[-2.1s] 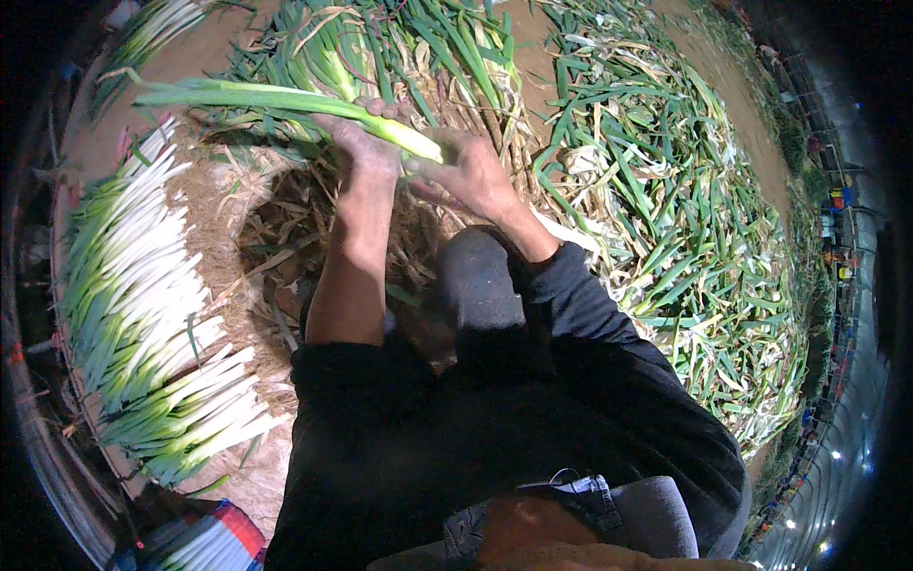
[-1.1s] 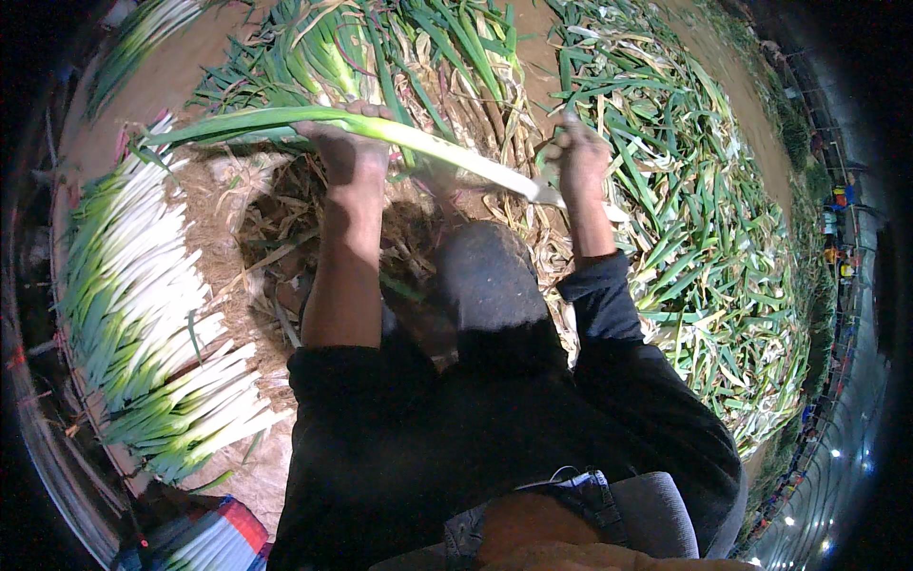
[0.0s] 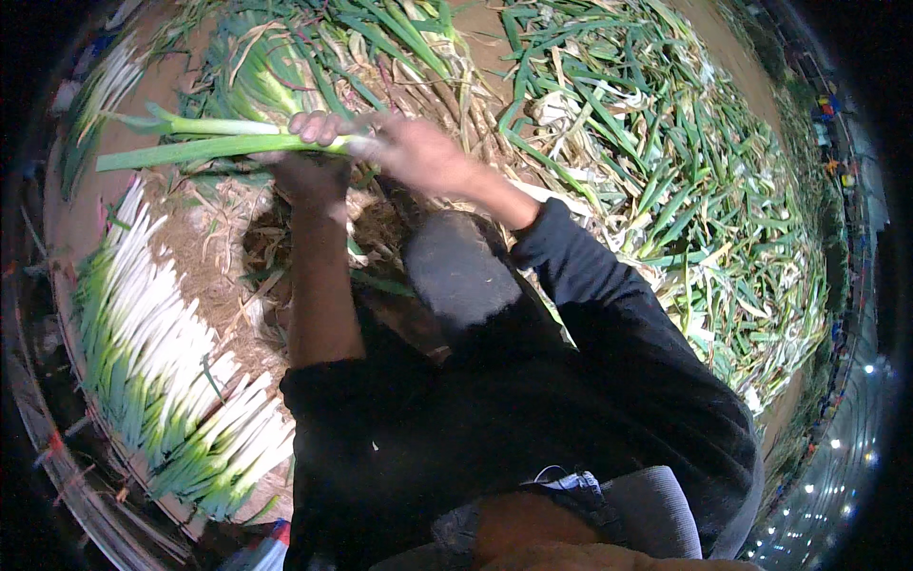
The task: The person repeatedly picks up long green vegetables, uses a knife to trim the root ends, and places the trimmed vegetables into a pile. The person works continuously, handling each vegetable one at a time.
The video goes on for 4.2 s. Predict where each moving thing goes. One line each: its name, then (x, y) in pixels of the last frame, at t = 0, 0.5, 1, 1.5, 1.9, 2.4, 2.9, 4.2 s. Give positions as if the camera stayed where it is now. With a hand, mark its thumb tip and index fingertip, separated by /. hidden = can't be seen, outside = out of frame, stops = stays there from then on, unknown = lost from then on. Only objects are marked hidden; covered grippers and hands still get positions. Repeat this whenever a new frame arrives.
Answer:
long green onion: (340, 143) (359, 150) (385, 163) (399, 141) (421, 131) (350, 171) (365, 144) (363, 161)
left hand: (253, 146)/(294, 131) (217, 141)/(256, 122) (279, 130)/(286, 124) (290, 126)/(298, 116) (264, 115)/(272, 98) (217, 147)/(232, 157) (283, 120)/(294, 121) (205, 145)/(230, 147)
right hand: (354, 147)/(365, 126) (520, 223)/(521, 191) (574, 199)/(555, 167) (655, 151)/(648, 144) (631, 199)/(665, 152) (685, 238)/(689, 236) (423, 141)/(446, 99) (590, 169)/(574, 172)

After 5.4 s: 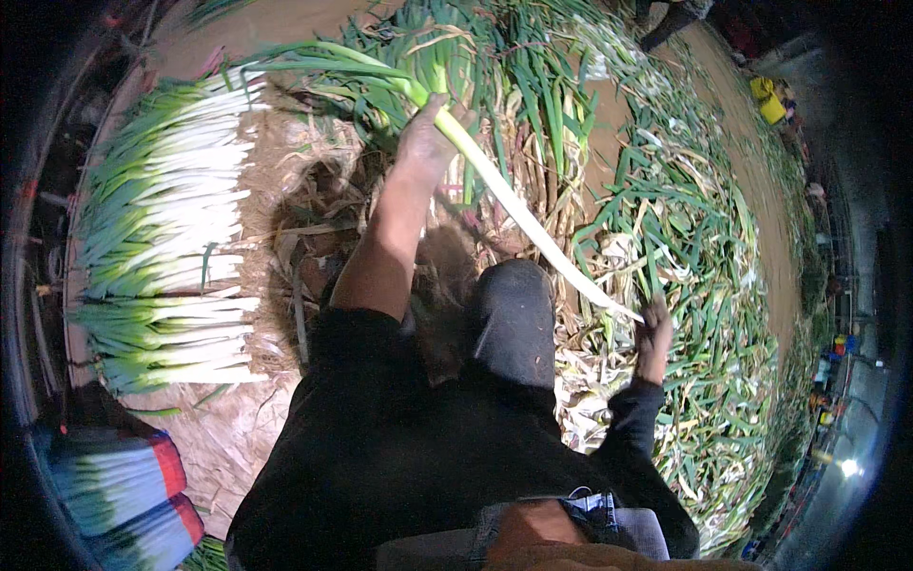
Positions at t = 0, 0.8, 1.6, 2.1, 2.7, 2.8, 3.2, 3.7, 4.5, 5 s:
long green onion: (485, 168) (336, 84) (211, 72) hidden hidden hidden hidden hidden hidden hidden
long green onion with fanned leaves: hidden hidden hidden (580, 163) (580, 163) (580, 163) (572, 183) (572, 179) (615, 219) (532, 183)
left hand: (442, 98)/(454, 100) (228, 40)/(249, 41) (330, 191)/(345, 194) (383, 125)/(396, 128) (381, 121)/(391, 121) (387, 119)/(399, 119) (380, 124)/(396, 121) (403, 131)/(412, 132) (550, 178)/(537, 185) (489, 132)/(503, 136)
right hand: (654, 295)/(646, 289) (567, 358)/(564, 359) (544, 372)/(541, 377) (526, 283)/(529, 284) (436, 221)/(436, 197) (451, 225)/(450, 204) (552, 231)/(560, 233) (560, 233)/(560, 239) (599, 385)/(612, 365) (577, 273)/(589, 256)

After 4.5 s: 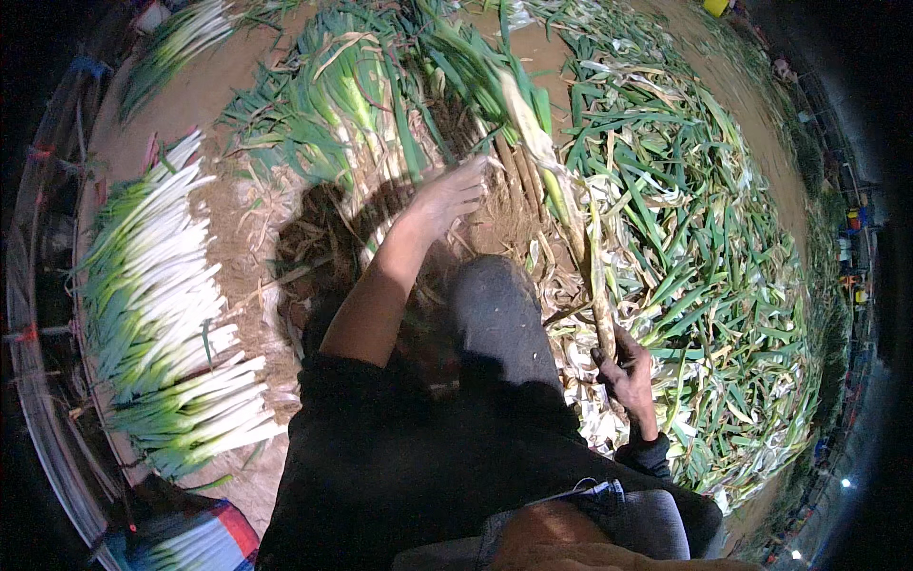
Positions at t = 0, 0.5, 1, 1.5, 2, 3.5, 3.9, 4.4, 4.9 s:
long green onion with fanned leaves: (553, 178) (441, 179) (425, 164) (428, 162) (389, 157) (371, 187) (411, 171) (401, 149) (422, 145)
left hand: (474, 158)/(474, 165) (396, 135)/(416, 131) (389, 125)/(417, 111) (398, 123)/(425, 116) (256, 156)/(281, 136) (262, 159)/(297, 134) (299, 140)/(340, 122) (311, 123)/(378, 103) (383, 116)/(389, 104)
right hand: (598, 355)/(609, 328) (537, 248)/(549, 222) (427, 161)/(437, 142) (456, 145)/(460, 147) (708, 309)/(717, 314) (740, 397)/(752, 399) (590, 231)/(619, 199) (420, 168)/(426, 163) (457, 163)/(469, 146)

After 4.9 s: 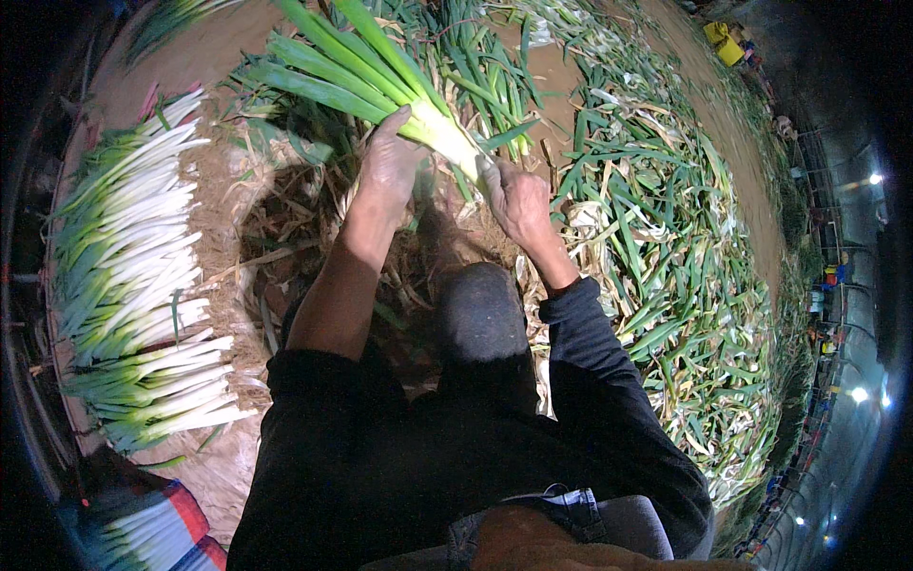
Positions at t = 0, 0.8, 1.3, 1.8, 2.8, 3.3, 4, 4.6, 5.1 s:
long green onion with fanned leaves: (454, 146) (461, 161) (403, 168) (415, 158) (440, 158) (437, 162) (422, 178) (449, 154) (473, 146)
left hand: (414, 108)/(418, 97) (440, 105)/(448, 95) (300, 119)/(350, 118) (296, 111)/(350, 106) (387, 101)/(403, 100) (380, 99)/(397, 98) (308, 111)/(318, 107) (358, 128)/(396, 118) (433, 126)/(421, 122)
right hand: (477, 169)/(489, 155) (488, 136)/(474, 140) (619, 235)/(616, 224) (698, 356)/(707, 351) (492, 234)/(518, 191) (488, 190)/(489, 192) (679, 407)/(688, 402) (604, 274)/(635, 237) (588, 282)/(604, 255)

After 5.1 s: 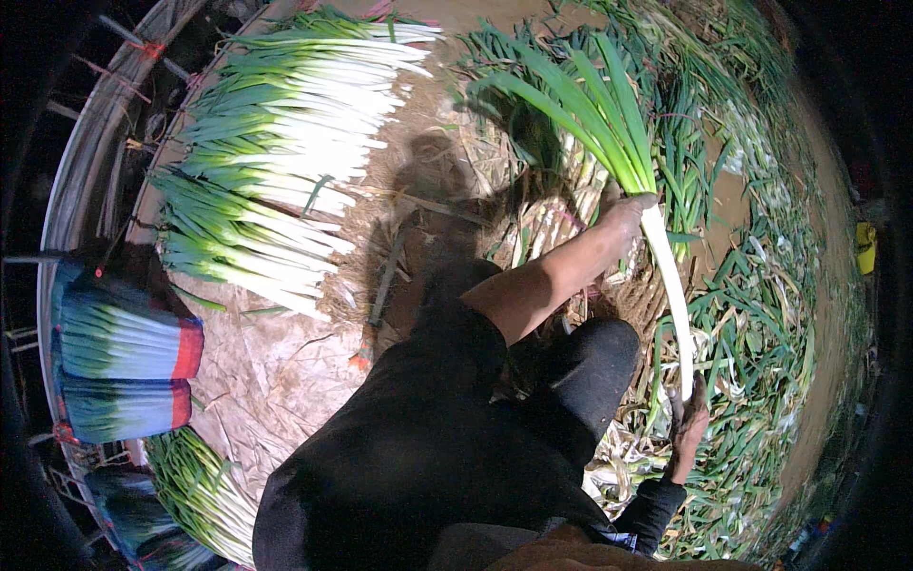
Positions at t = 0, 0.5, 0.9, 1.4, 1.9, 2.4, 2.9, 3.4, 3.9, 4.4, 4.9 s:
long green onion with fanned leaves: (653, 228) (365, 36) (386, 27) hidden hidden hidden hidden hidden hidden hidden hidden
long knife with orange handle: (388, 278) (388, 278) (388, 278) (388, 278) (388, 278) (388, 278) (403, 264) (437, 156) (605, 315) (551, 306) (550, 312)
left hand: (654, 198)/(642, 187) (290, 6)/(291, 20) (391, 337)/(381, 330) (411, 348)/(418, 345) (402, 391)/(403, 387) (384, 348)/(370, 339) (387, 343)/(378, 335) (420, 300)/(421, 286) (588, 260)/(589, 240) (558, 129)/(568, 131) (570, 129)/(570, 134)
right hand: (678, 392)/(700, 378) (656, 377)/(662, 371) (608, 418)/(616, 413) (705, 315)/(681, 303) (681, 307)/(661, 305) (685, 337)/(670, 336) (676, 341)/(658, 345) (523, 315)/(534, 289) (569, 335)/(568, 334) (525, 348)/(525, 355) (526, 359)/(526, 361)

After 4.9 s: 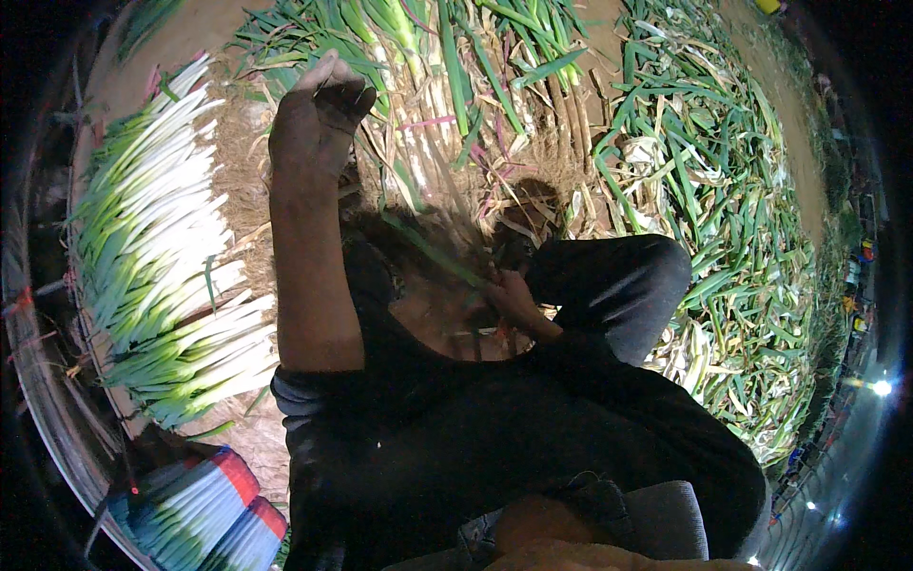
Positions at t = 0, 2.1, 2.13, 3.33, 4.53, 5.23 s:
long knife with orange handle: (465, 236) outside outside (309, 43) (711, 113) (535, 148)
left hand: (324, 62)/(329, 67) (374, 75)/(390, 72) (376, 73)/(393, 71) (345, 83)/(360, 78) (608, 228)/(602, 224) (551, 218)/(541, 192)
right hand: (482, 284)/(485, 284) outside/(383, 2) outside/(390, 1) (308, 72)/(328, 70) (711, 161)/(702, 176) (546, 209)/(535, 205)

